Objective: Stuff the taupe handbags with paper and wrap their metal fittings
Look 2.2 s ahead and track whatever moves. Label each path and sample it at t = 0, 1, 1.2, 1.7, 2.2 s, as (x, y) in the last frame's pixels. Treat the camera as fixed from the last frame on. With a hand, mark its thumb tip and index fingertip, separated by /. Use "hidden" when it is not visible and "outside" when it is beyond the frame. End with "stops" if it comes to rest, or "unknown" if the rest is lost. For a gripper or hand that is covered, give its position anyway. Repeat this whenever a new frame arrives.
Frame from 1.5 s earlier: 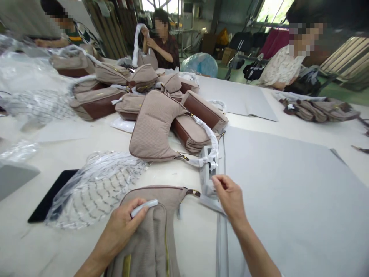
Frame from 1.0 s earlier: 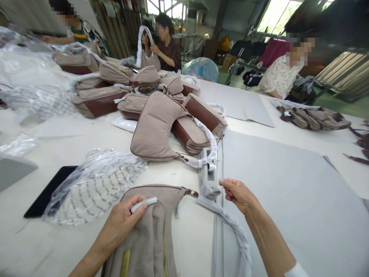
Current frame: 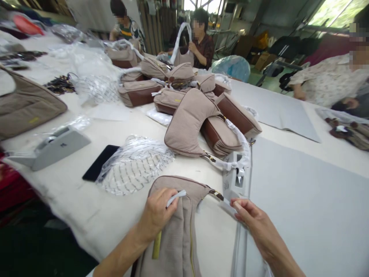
taupe handbag with wrapped strap: (173, 231) (168, 226) (169, 226) (171, 235) (168, 244)
left hand: (175, 198)/(177, 197) (174, 198)/(177, 188) (174, 198)/(178, 194) (174, 197)/(177, 198) (178, 197)/(174, 200)
right hand: (231, 206)/(232, 212) (177, 195)/(179, 198) (178, 198)/(179, 199) (181, 204)/(186, 193) (175, 200)/(184, 195)

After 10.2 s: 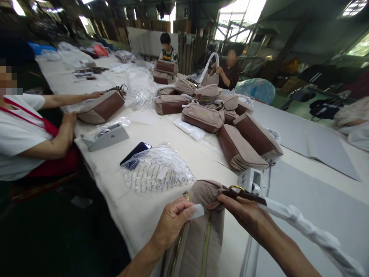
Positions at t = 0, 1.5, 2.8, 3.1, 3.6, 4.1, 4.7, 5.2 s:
taupe handbag with wrapped strap: (199, 235) (238, 217) (230, 218) (231, 218) (231, 218) (247, 215) (237, 224) (228, 221)
small white wrapping paper: (195, 212) (220, 203) (216, 200) (214, 199) (214, 201) (221, 200) (213, 204) (214, 201)
left hand: (196, 208)/(199, 212) (221, 205)/(221, 190) (222, 200)/(221, 197) (219, 200)/(220, 200) (217, 203)/(221, 201) (218, 207)/(229, 204) (218, 203)/(218, 202) (215, 202)/(213, 204)
right hand: (228, 204)/(216, 198) (230, 200)/(232, 211) (230, 198)/(227, 201) (225, 200)/(224, 203) (226, 201)/(222, 205) (225, 198)/(220, 202) (225, 200)/(222, 199) unknown

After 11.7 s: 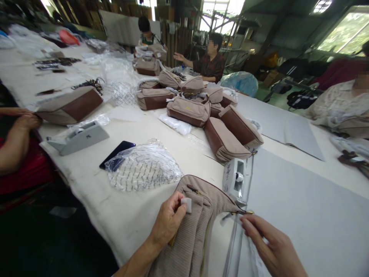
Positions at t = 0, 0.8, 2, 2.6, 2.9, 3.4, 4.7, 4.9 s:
small white wrapping paper: (186, 205) (183, 191) (193, 190) (191, 191) (190, 189) (190, 188) (188, 192) (191, 190)
left hand: (186, 203)/(187, 206) (178, 192)/(182, 191) (191, 191)/(196, 190) (193, 187)/(193, 191) (195, 188)/(193, 190) (194, 188)/(193, 188) (189, 194)/(193, 188) (191, 189)/(192, 192)
right hand: (242, 228)/(240, 226) (197, 192)/(194, 193) (199, 192)/(194, 182) (201, 186)/(194, 178) (199, 185)/(199, 192) (197, 186)/(196, 191) (195, 190)/(195, 197) (195, 193)/(193, 186)

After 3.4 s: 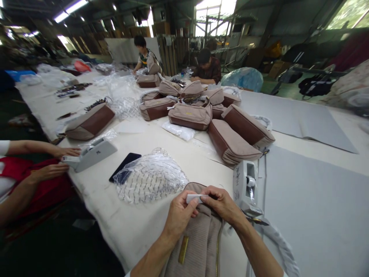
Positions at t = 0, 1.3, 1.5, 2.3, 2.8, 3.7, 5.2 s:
small white wrapping paper: (194, 199) (192, 203) (195, 201) (195, 201) (196, 205) (195, 207) (195, 208)
left hand: (197, 198)/(197, 198) (194, 205)/(197, 198) (195, 199)/(197, 203) (197, 202)/(198, 200) (195, 208)/(199, 208) (200, 206)/(199, 211) (197, 209)/(197, 211)
right hand: (201, 196)/(201, 201) (199, 201)/(200, 208) (200, 204)/(197, 196) (202, 199)/(201, 203) (205, 197)/(199, 194) (204, 208)/(202, 208) (252, 227)/(255, 235)

